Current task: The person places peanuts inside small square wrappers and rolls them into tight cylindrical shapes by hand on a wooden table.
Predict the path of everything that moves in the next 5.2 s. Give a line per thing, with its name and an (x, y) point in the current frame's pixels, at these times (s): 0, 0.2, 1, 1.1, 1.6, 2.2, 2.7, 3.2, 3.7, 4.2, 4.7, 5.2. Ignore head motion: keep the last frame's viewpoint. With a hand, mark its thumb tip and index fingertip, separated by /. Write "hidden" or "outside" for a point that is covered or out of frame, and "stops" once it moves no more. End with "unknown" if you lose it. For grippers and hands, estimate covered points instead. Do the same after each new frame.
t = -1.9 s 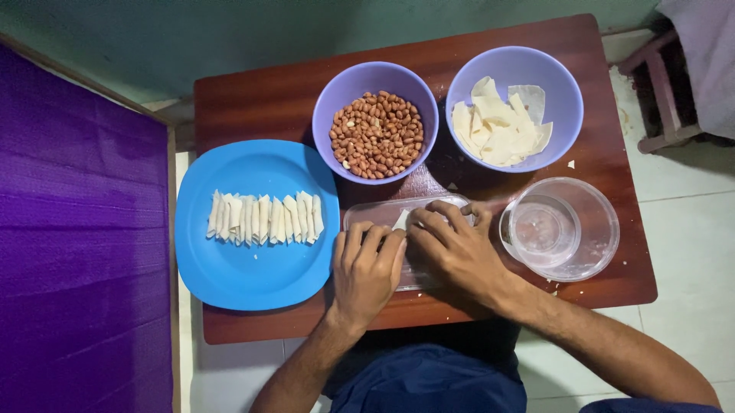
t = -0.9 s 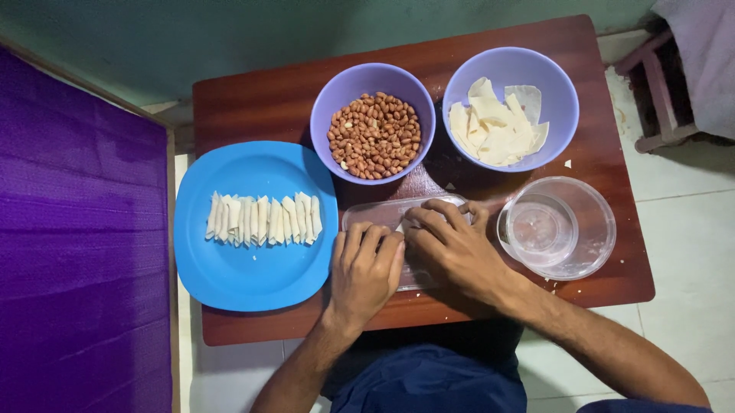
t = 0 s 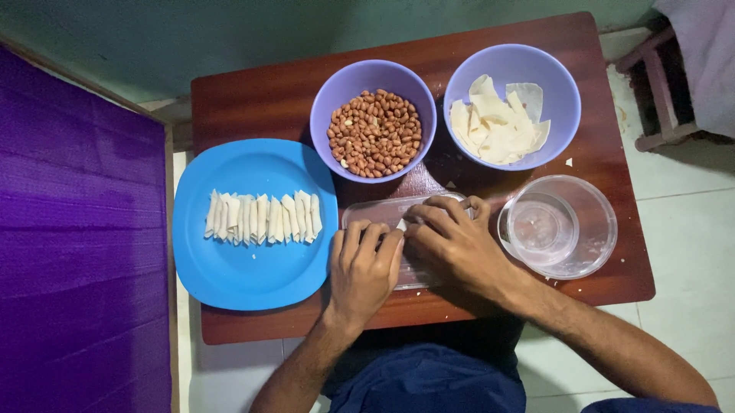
small rolled pastry wrapper: (403, 225) (403, 223) hidden hidden hidden (403, 228) (387, 264) (375, 255) (390, 260) (401, 264) (391, 267) (388, 268)
left hand: (400, 236)/(399, 236) (400, 237)/(399, 234) (396, 231)/(398, 231) (396, 231)/(396, 231) (398, 231)/(398, 230) (403, 255)/(399, 247) (395, 273)/(405, 263) (376, 261)/(390, 255) (390, 264)/(404, 262) (401, 269)/(411, 261) (398, 277)/(408, 265) (395, 279)/(407, 271)
right hand: (415, 239)/(409, 233) (413, 238)/(405, 230) (413, 234)/(404, 229) (412, 234)/(405, 230) (412, 234)/(410, 236) (416, 227)/(419, 225) (404, 296)/(399, 260) (434, 281)/(446, 258) (490, 277)/(532, 261) (528, 275)/(545, 282) (421, 308)/(434, 306) (410, 305)/(422, 308)

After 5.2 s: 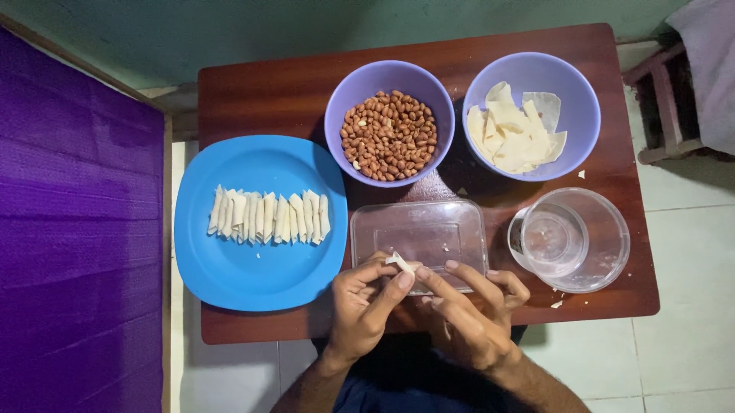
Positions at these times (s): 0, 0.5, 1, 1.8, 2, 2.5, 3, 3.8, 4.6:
left hand: (410, 276)/(421, 268) (415, 279)/(422, 279) (413, 276)/(425, 266) (410, 275)/(421, 269) (412, 271)/(420, 271) (410, 270)/(419, 266) (411, 270)/(420, 265) (409, 277)/(410, 279) (414, 276)/(419, 278)
right hand: (426, 303)/(439, 307) (428, 297)/(438, 300) (441, 305)/(443, 299) (437, 301)/(438, 295) (431, 301)/(444, 300) (432, 298)/(437, 291) (431, 292)/(448, 286) (430, 301)/(437, 263) (436, 314)/(451, 284)

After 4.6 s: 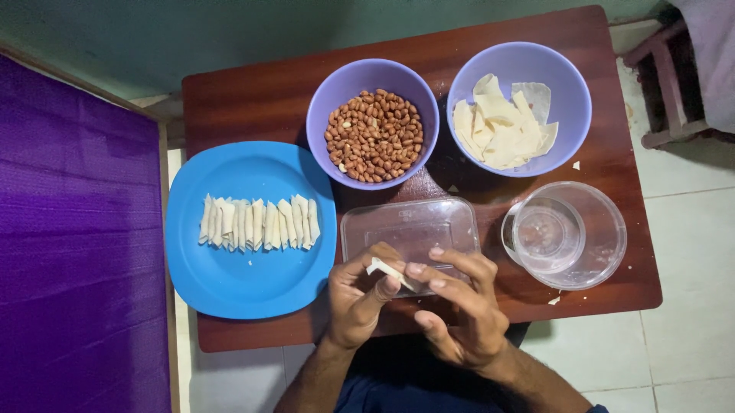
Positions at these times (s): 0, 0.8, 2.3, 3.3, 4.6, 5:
small rolled pastry wrapper: (392, 272) (390, 276) (402, 277) (401, 275) (383, 278) (354, 274)
left hand: (397, 279)/(404, 279) (400, 287)/(400, 278) (407, 286)/(392, 254) (411, 286)/(394, 251) (380, 291)/(368, 266) (343, 284)/(328, 277)
right hand: (419, 316)/(433, 286) (423, 321)/(435, 299) (410, 301)/(444, 285) (420, 296)/(452, 295) (399, 286)/(423, 254) (369, 277)/(377, 236)

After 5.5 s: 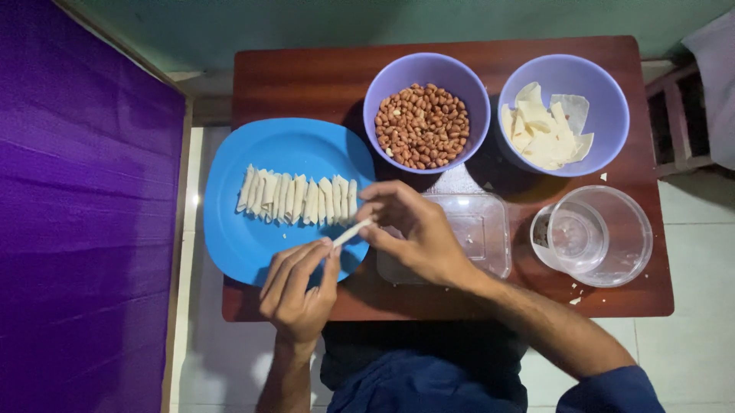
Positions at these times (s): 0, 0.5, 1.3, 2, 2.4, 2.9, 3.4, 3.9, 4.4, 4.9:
small rolled pastry wrapper: (351, 232) (314, 203) (327, 220) (392, 239) (434, 249) (467, 249) (472, 260) (464, 270) (455, 266) (452, 262)
left hand: (335, 243)/(329, 246) (307, 216)/(301, 221) (323, 229)/(319, 221) (391, 254)/(384, 240) (430, 265)/(423, 248) (457, 263)/(462, 251) (472, 274)/(476, 260) (460, 282)/(463, 268) (456, 268)/(457, 255) (453, 266)/(452, 234)
right hand: (359, 232)/(358, 199) (323, 191)/(307, 158) (332, 214)/(312, 179) (404, 248)/(404, 205) (453, 262)/(465, 215) (479, 261)/(504, 214) (478, 271)/(521, 221) (473, 287)/(510, 226) (556, 253)/(588, 228) (541, 277)/(578, 257)

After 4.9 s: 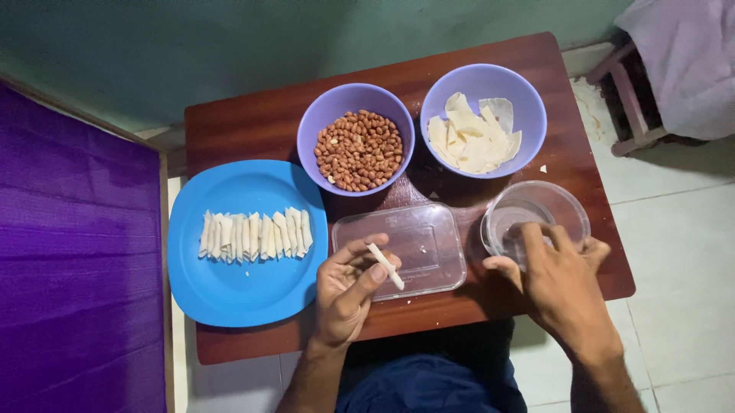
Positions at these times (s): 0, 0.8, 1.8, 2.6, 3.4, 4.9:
small rolled pastry wrapper: (386, 266) (382, 271) (383, 281) (380, 280) (381, 288) (378, 266)
left hand: (385, 269)/(385, 239) (391, 277)/(381, 267) (393, 282)/(390, 274) (388, 290)/(379, 270) (391, 300)/(378, 272) (373, 267)/(353, 220)
right hand: (484, 267)/(518, 242) (399, 285)/(418, 260) (399, 278)/(417, 266) (390, 287)/(423, 251) (392, 296)/(409, 239) (404, 272)/(410, 238)

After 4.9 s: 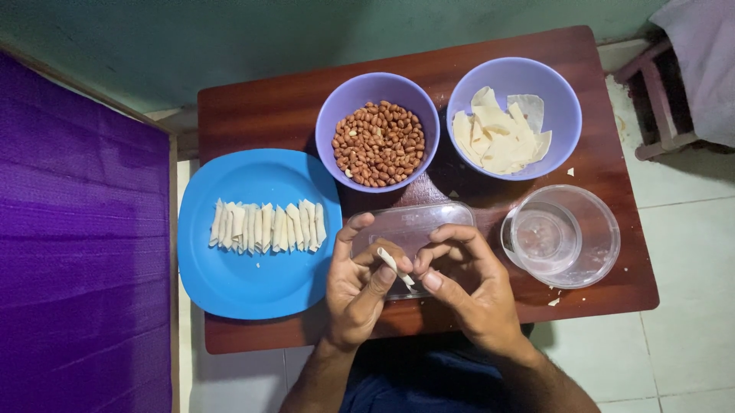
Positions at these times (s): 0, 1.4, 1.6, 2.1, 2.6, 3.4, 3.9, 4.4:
small rolled pastry wrapper: (396, 267) (393, 265) (392, 263) (391, 260) (389, 260) (387, 259) (409, 288) (418, 273)
left hand: (391, 269)/(371, 218) (399, 278)/(379, 233) (401, 275)/(381, 235) (400, 272)/(381, 234) (398, 271)/(377, 234) (382, 262)/(361, 208) (404, 285)/(381, 211) (414, 299)/(403, 244)
right hand: (425, 276)/(432, 240) (426, 319)/(442, 306) (418, 315)/(428, 298) (405, 310)/(431, 298) (401, 298)/(431, 294) (411, 292)/(435, 269) (415, 277)/(422, 230) (429, 278)/(448, 227)

